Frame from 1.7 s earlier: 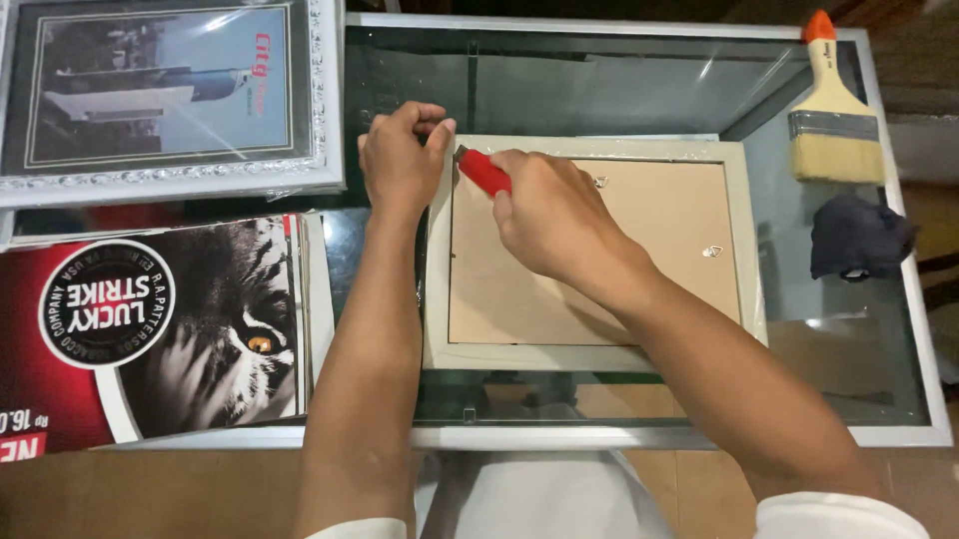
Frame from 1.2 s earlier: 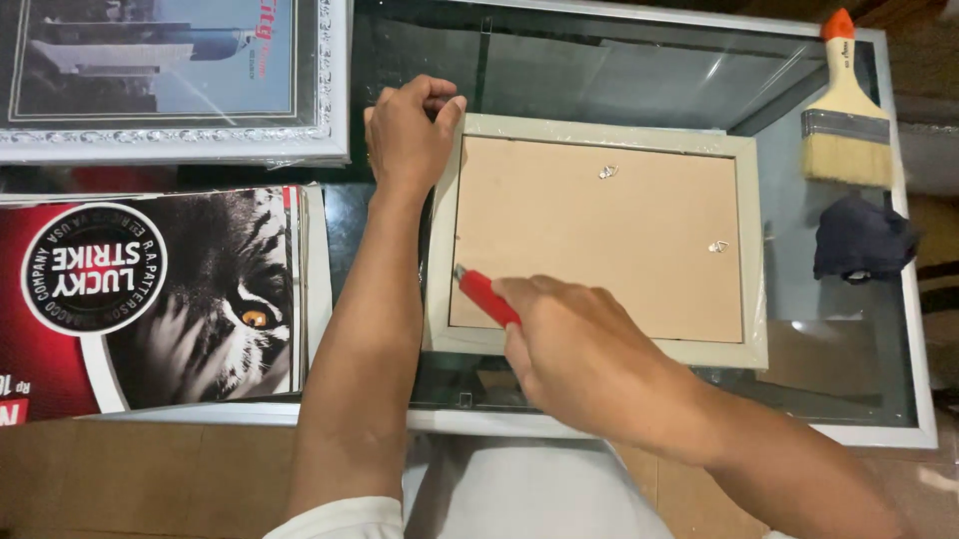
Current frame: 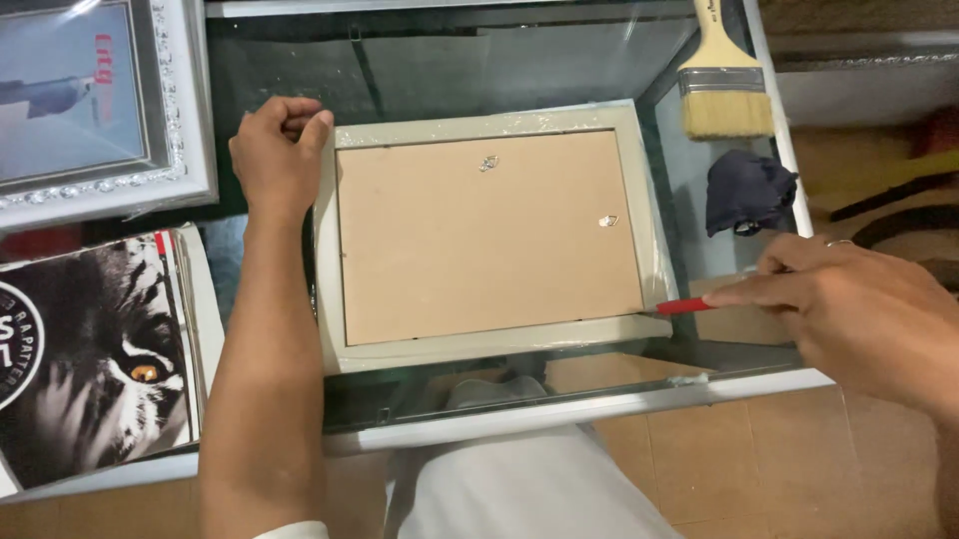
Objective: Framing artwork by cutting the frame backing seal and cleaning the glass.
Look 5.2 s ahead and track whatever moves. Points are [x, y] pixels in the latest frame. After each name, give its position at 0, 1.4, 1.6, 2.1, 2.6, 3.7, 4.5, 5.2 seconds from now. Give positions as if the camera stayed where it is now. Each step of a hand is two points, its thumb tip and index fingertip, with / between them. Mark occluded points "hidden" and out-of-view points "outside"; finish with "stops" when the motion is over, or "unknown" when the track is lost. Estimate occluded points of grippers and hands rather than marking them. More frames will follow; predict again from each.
red utility knife: [692, 305] [635, 127] stops
left hand: [321, 125]/[313, 116] [392, 185]/[387, 178] [396, 184]/[393, 176] [417, 183]/[413, 173] [402, 177]/[398, 168] [343, 286]/[339, 292] [407, 370]/[403, 369] [405, 355]/[407, 348]
right hand: [800, 300]/[729, 295] [578, 168]/[579, 158] [572, 173]/[574, 163] [567, 172]/[568, 165] [566, 170]/[569, 165] [627, 252]/[639, 247] [610, 358]/[604, 354] [590, 337]/[592, 333]

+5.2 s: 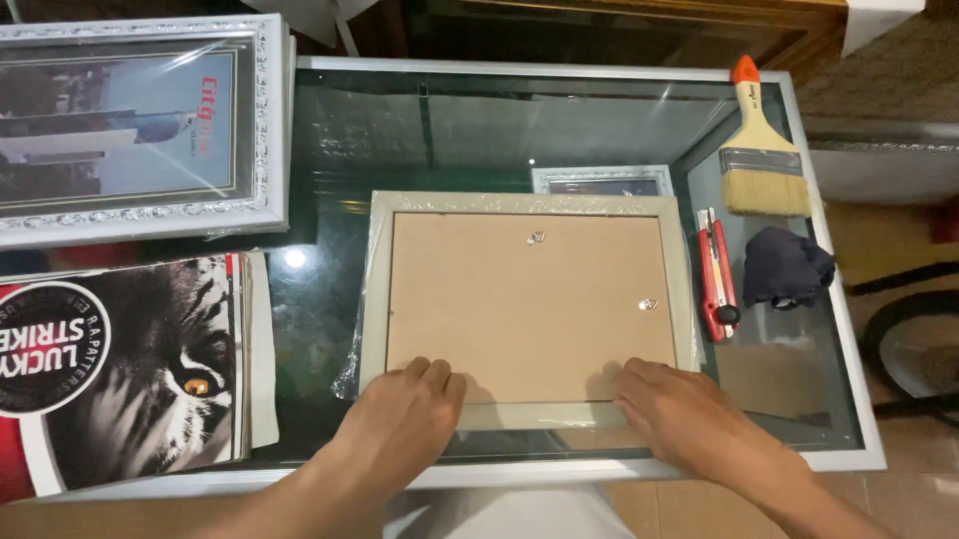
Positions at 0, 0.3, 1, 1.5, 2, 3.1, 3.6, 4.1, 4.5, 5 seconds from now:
left hand: [438, 402]/[440, 395] [437, 412]/[440, 397] [378, 315]/[380, 325] [427, 221]/[427, 211] [431, 213]/[430, 214] [384, 303]/[378, 315] [379, 315]/[380, 325] [442, 402]/[436, 407] [442, 408]/[443, 402] [435, 398]/[438, 382]
right hand: [623, 402]/[624, 397] [628, 409]/[622, 395] [674, 293]/[670, 297] [622, 219]/[623, 213] [616, 219]/[619, 218] [671, 283]/[676, 293] [677, 301]/[676, 312] [632, 409]/[630, 405] [630, 410]/[621, 398] [635, 390]/[630, 376]

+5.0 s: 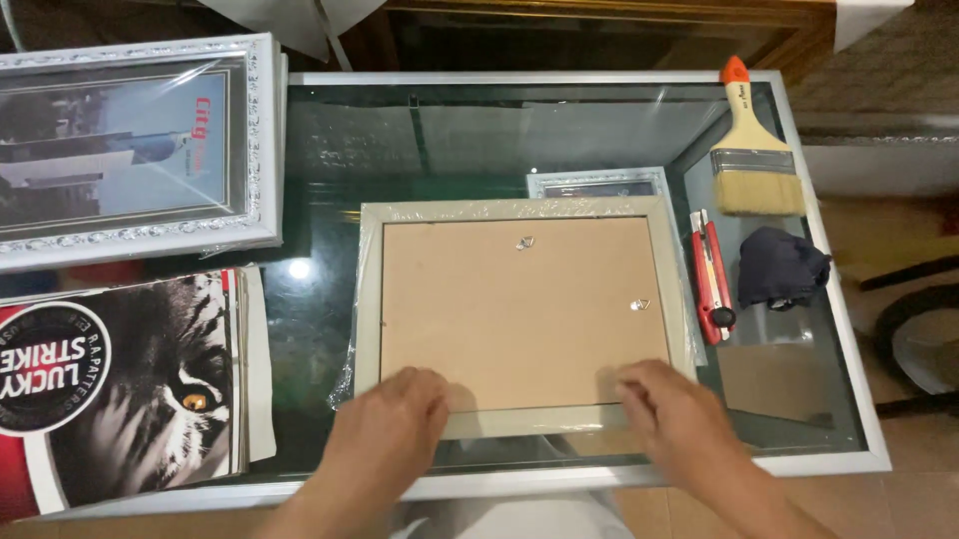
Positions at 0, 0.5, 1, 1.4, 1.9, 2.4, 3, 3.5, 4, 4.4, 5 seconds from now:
brown backing board: [521, 311] [515, 315] [508, 310] [511, 314] [555, 260] [534, 187] [506, 126] [501, 136] stops
clear plastic film sheet: hidden hidden hidden hidden [516, 321] [516, 321] [516, 321] [516, 321] [518, 312] [524, 122] [507, 142]
left hand: [431, 403]/[434, 387] [364, 225]/[381, 205] [374, 216]/[375, 246] [394, 253]/[377, 246] [376, 337]/[360, 300] [372, 155]/[370, 139] [405, 151]/[392, 144] [399, 374]/[394, 351] [387, 313]/[386, 316] [389, 125]/[392, 140] [452, 185]/[432, 130]
right hand: [631, 390]/[625, 376] [526, 254]/[530, 247] [524, 239]/[537, 229] [546, 249]/[582, 194] [714, 327]/[722, 299] [676, 152]/[679, 141] [612, 155]/[627, 139] [628, 357]/[630, 342] [659, 304]/[655, 306] [655, 155]/[658, 162] [549, 187]/[566, 142]

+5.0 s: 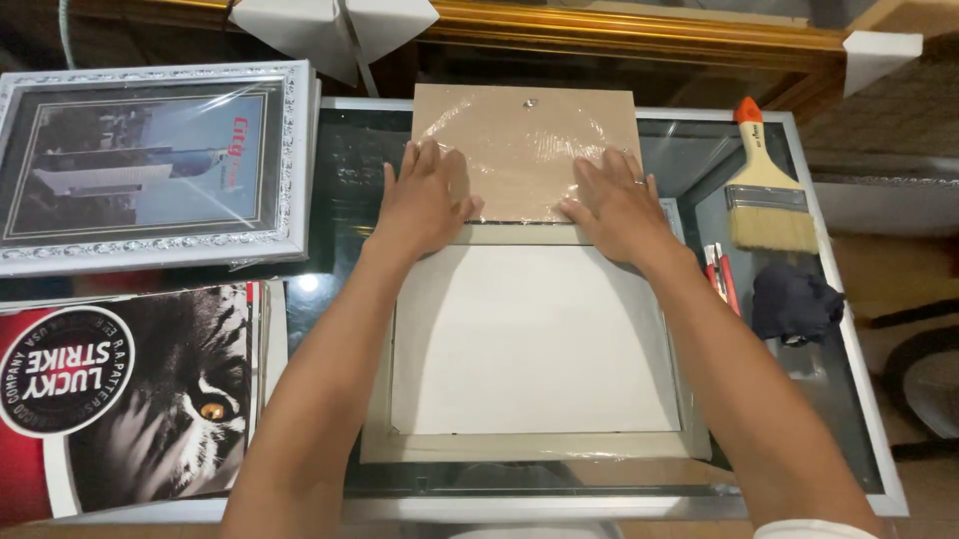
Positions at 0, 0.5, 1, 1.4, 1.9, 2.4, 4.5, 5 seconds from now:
white paper insert: [535, 338] [535, 338] [535, 338] [535, 338] [542, 336] [575, 322] hidden hidden
left hand: [469, 201]/[452, 149] [472, 202]/[445, 157] [473, 183]/[442, 132] [469, 328]/[456, 241] [520, 404]/[483, 290] [490, 373]/[447, 259] [399, 299]/[386, 259] [386, 285]/[377, 250]
right hand: [564, 207]/[581, 164] [569, 200]/[594, 162] [572, 197]/[599, 156] [600, 350]/[605, 260] [617, 342]/[628, 275] [685, 329]/[676, 331] unknown

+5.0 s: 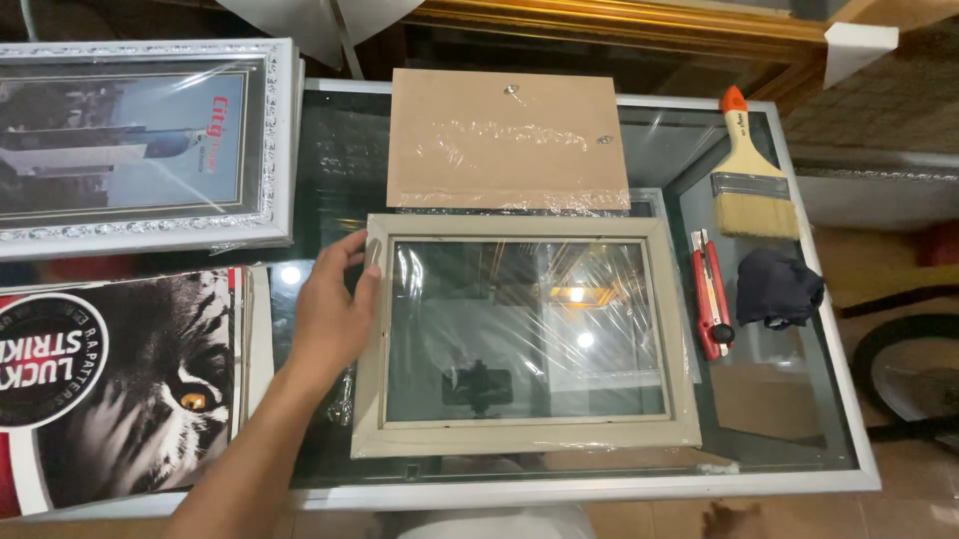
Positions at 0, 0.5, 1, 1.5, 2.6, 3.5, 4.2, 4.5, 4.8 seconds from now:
wide paintbrush with orange-tipped handle: [748, 168] [748, 168] [727, 152] [708, 116] [627, 274] [735, 345] [437, 190] [496, 362] [504, 235]
left hand: [374, 275]/[365, 239] [377, 216]/[369, 220] [368, 212]/[365, 217] [371, 218]/[367, 225] [389, 218]/[374, 223] [388, 219]/[370, 221] [375, 218]/[371, 222] [386, 227]/[373, 224] [387, 225]/[376, 224]

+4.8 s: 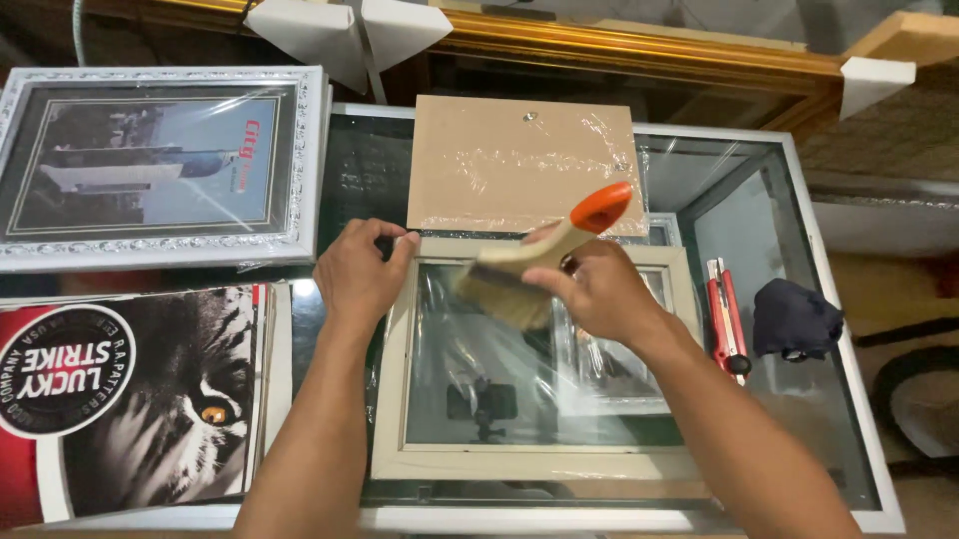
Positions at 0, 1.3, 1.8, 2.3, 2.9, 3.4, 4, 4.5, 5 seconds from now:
wide paintbrush with orange-tipped handle: [532, 260] [620, 341] [637, 430] [641, 424] [669, 387] [637, 294] [623, 316] [615, 351] [615, 457]
left hand: [411, 245]/[401, 243] [409, 239]/[397, 246] [407, 238]/[397, 246] [405, 239]/[394, 246] [406, 240]/[394, 247] [430, 249]/[393, 246] [432, 245]/[394, 243] [443, 259]/[397, 243] [444, 257]/[398, 241]
right hand: [518, 279]/[529, 273] [605, 367]/[589, 340] [656, 447]/[612, 419] [658, 454]/[607, 418] [681, 421]/[648, 382] [640, 323]/[624, 285] [623, 341]/[599, 296] [613, 378]/[597, 344] [618, 473]/[591, 454]

